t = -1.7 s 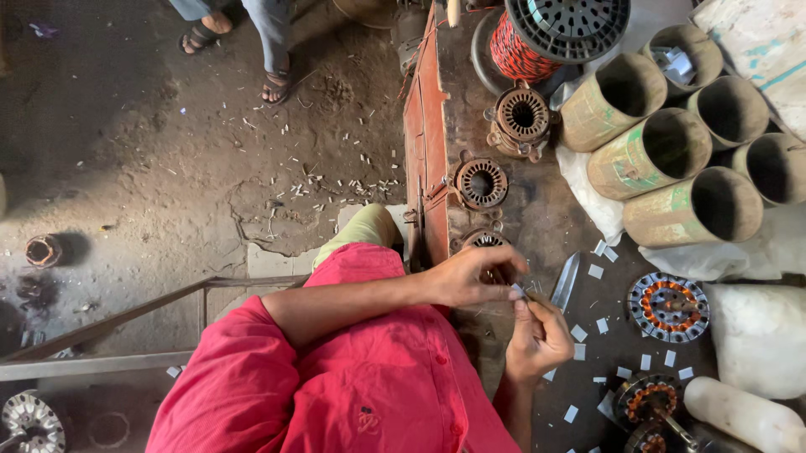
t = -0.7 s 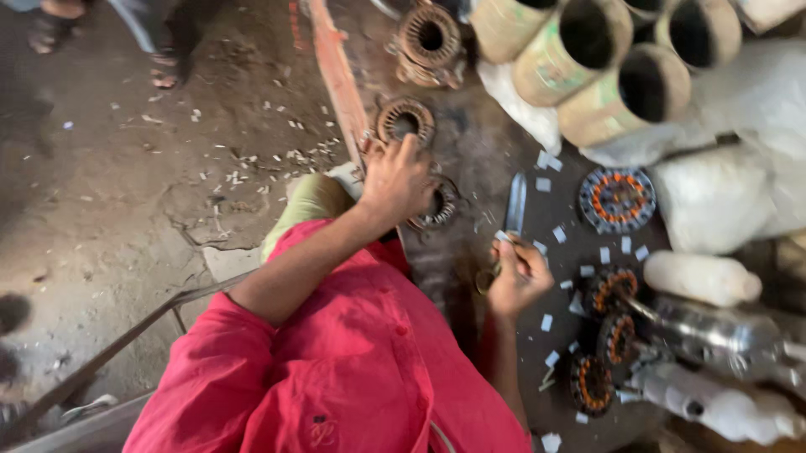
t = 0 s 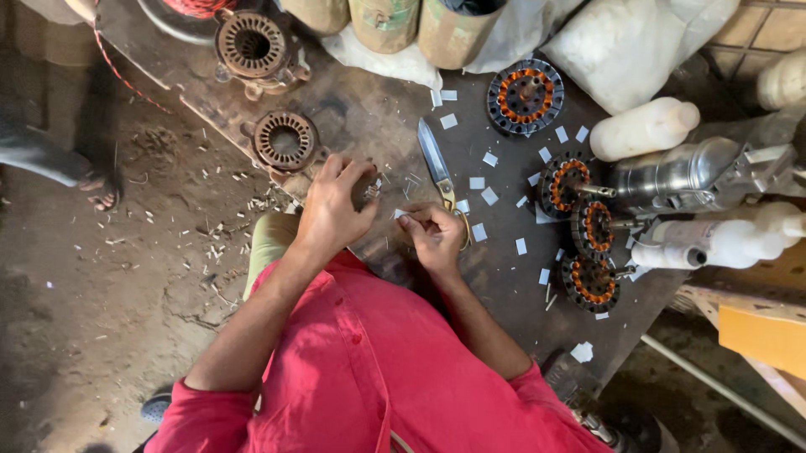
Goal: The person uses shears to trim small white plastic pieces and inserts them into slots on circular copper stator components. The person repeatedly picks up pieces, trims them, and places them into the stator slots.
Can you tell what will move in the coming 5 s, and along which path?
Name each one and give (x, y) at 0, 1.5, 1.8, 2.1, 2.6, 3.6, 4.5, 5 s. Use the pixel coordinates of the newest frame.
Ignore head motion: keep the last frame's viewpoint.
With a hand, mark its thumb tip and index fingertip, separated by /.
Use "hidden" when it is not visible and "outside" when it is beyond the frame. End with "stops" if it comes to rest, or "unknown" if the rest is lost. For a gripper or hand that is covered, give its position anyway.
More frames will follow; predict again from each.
rusty slotted stator with white inserts: (358, 189) (366, 191) (362, 193) (363, 196) (372, 195) (387, 231) stops
small white plastic piece: (401, 214) (380, 205) (380, 216) (382, 224) hidden hidden hidden hidden
left hand: (370, 199)/(363, 168) (369, 181)/(375, 167) (366, 183)/(371, 170) (364, 185)/(368, 172) (370, 190)/(375, 176) (395, 246)/(365, 186) (391, 238)/(366, 182) (392, 237)/(368, 182)
right hand: (407, 220)/(411, 220) (382, 213)/(387, 213) (386, 223)/(387, 215) (384, 222)/(387, 213) (376, 215)/(395, 181) (406, 234)/(410, 215) (396, 230)/(408, 212) (400, 225)/(403, 207)

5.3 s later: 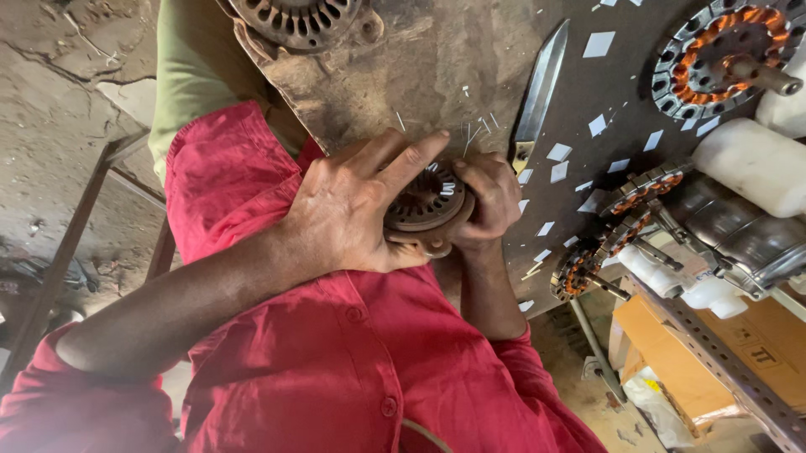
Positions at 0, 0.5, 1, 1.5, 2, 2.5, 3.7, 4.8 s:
rusty slotted stator with white inserts: (424, 201) (435, 192) (431, 152) (432, 154) (431, 145) (426, 166) (334, 64) (334, 64)
brass-handled shears: (523, 147) (523, 147) (523, 147) (523, 147) (523, 147) (523, 147) (523, 147) (441, 229)
small white plastic piece: (559, 172) (559, 172) (559, 172) (559, 172) (559, 172) (559, 172) (414, 169) (404, 124)
left hand: (437, 249)/(438, 128) (439, 238)/(448, 133) (453, 189)/(448, 138) (456, 184)/(450, 137) (458, 189)/(453, 134) (446, 177)/(447, 136) (425, 246)/(429, 192) (411, 253)/(441, 233)
right hand: (434, 178)/(462, 163) (425, 199)/(469, 157) (444, 175)/(481, 134) (426, 183)/(502, 149) (423, 174)/(501, 142) (490, 201)/(560, 173) (456, 230)/(466, 215) (503, 320)/(441, 282)

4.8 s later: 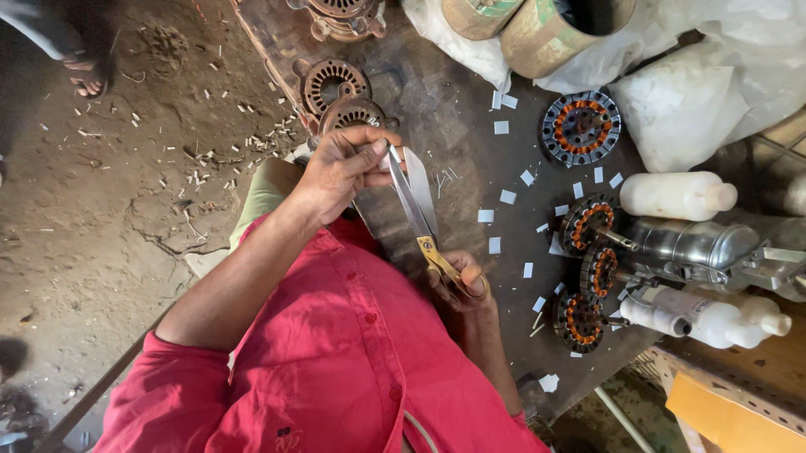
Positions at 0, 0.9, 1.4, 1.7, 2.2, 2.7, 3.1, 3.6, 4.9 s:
brass-handled shears: (426, 237) (420, 237) (420, 239) (420, 243) (456, 226) (423, 245) (415, 244) (414, 245) (456, 203)
small white plastic piece: (388, 155) (397, 171) (392, 165) (389, 162) (384, 157) (389, 165) hidden hidden (428, 216)
left hand: (386, 147)/(399, 144) (403, 177)/(402, 169) (403, 178)/(402, 168) (403, 180)/(403, 170) (388, 150)/(381, 135) (385, 159)/(398, 147) (397, 180)/(399, 168) (398, 183)/(400, 170) (341, 121)/(315, 84)
right hand: (479, 277)/(434, 281) (457, 279)/(428, 280) (452, 283)/(430, 282) (435, 290)/(433, 287) (474, 273)/(453, 275) (470, 279)/(429, 287) (460, 280)/(424, 286) (441, 286)/(424, 288) (433, 221)/(439, 210)

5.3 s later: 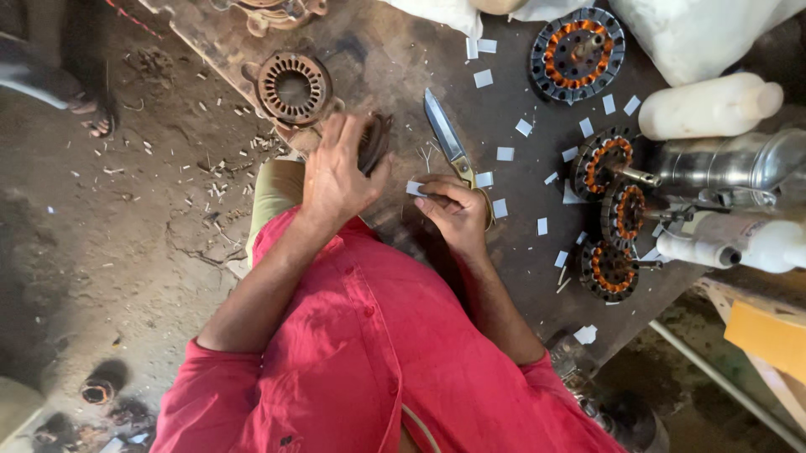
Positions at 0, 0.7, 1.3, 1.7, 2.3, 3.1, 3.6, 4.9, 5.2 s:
rusty slotted stator with white inserts: (365, 142) (345, 151) (344, 148) (339, 148) (337, 152) (335, 152) (350, 164) (329, 128) (326, 130)
small white plastic piece: (416, 189) (365, 160) (369, 165) (364, 162) (358, 175) hidden hidden hidden hidden
left hand: (382, 152)/(362, 117) (339, 133)/(345, 114) (350, 139)/(346, 128) (349, 125)/(342, 105) (350, 126)/(343, 105) (339, 150)/(338, 131) (354, 178)/(353, 141) (334, 85)/(320, 83) (323, 86)/(306, 78)
right hand: (419, 199)/(421, 187) (367, 173)/(372, 167) (375, 167)/(382, 167) (367, 168)/(372, 166) (366, 176)/(366, 170) (395, 154)/(408, 138) (540, 123)/(540, 118) (496, 189)/(498, 182) (494, 185)/(500, 178)

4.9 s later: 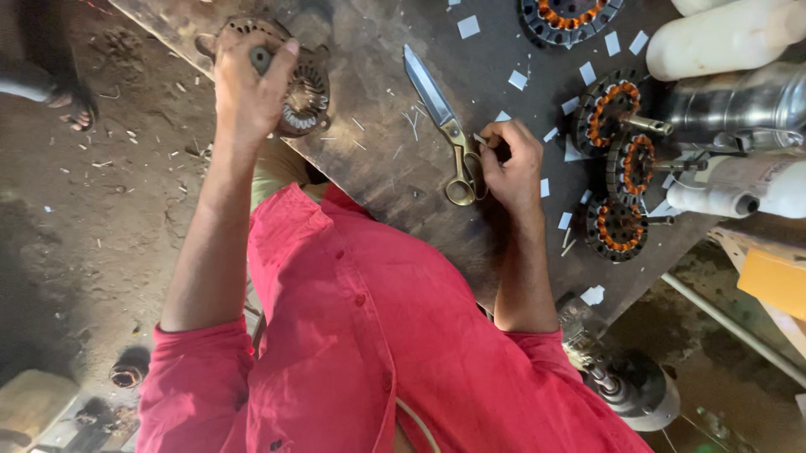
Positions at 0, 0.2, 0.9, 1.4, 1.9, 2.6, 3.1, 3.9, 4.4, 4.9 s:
rusty slotted stator with white inserts: (296, 96) (293, 99) (279, 91) stops
brass-handled shears: (452, 128) (452, 128) (457, 126) (428, 192) (412, 196) (404, 195) (404, 199) (437, 204) (410, 205) (402, 205)
small white plastic piece: (481, 138) (478, 136) (350, 144) (324, 113) (329, 136) hidden hidden (312, 119) (336, 145) (357, 167)
left hand: (292, 45)/(278, 45) (280, 48)/(260, 41) (345, 146)/(347, 135) (316, 106)/(322, 99) (330, 140)/(330, 121) (336, 139)/(333, 129) (340, 144)/(335, 131) (319, 118)/(318, 100) (332, 145)/(333, 125) (345, 149)/(341, 135)
right hand: (487, 145)/(489, 136) (484, 141)/(490, 132) (463, 185)/(470, 161) (482, 221)/(448, 231) (473, 222)/(435, 235) (456, 224)/(430, 235) (432, 237)/(436, 241) (496, 240)/(452, 239) (474, 230)/(438, 243) (451, 234)/(432, 245)

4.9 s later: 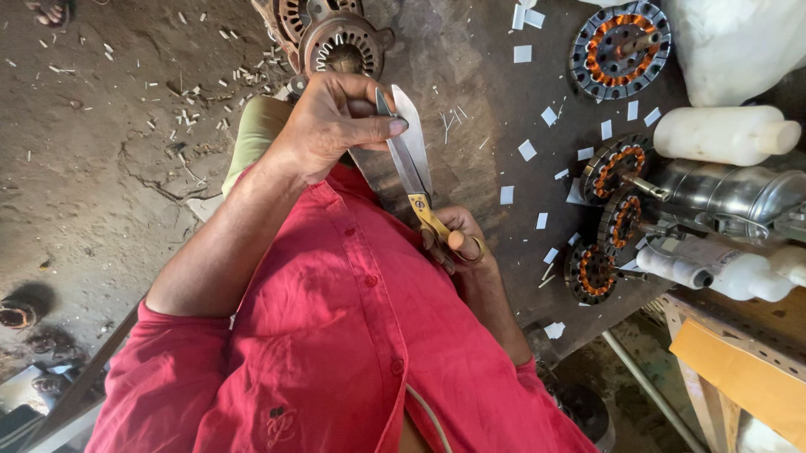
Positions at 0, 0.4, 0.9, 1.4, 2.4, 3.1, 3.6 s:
rusty slotted stator with white inserts: (343, 52) (343, 52) (343, 52) (335, 54) (350, 93) stops
brass-handled shears: (419, 199) (417, 198) (480, 134) stops
small white plastic piece: (405, 147) (414, 168) (424, 192) (431, 167) (358, 121) (361, 124) hidden
left hand: (396, 127)/(396, 112) (390, 124)/(392, 112) (420, 187)/(418, 189) (330, 60)/(294, 11) (352, 102)/(335, 74) (348, 97)/(333, 72) (348, 94)/(334, 71)
right hand: (459, 238)/(432, 246) (429, 245)/(431, 242) (460, 192)/(461, 174) (439, 177)/(444, 163) (370, 129)/(372, 127) (367, 131)/(370, 131) (364, 123)/(367, 125)

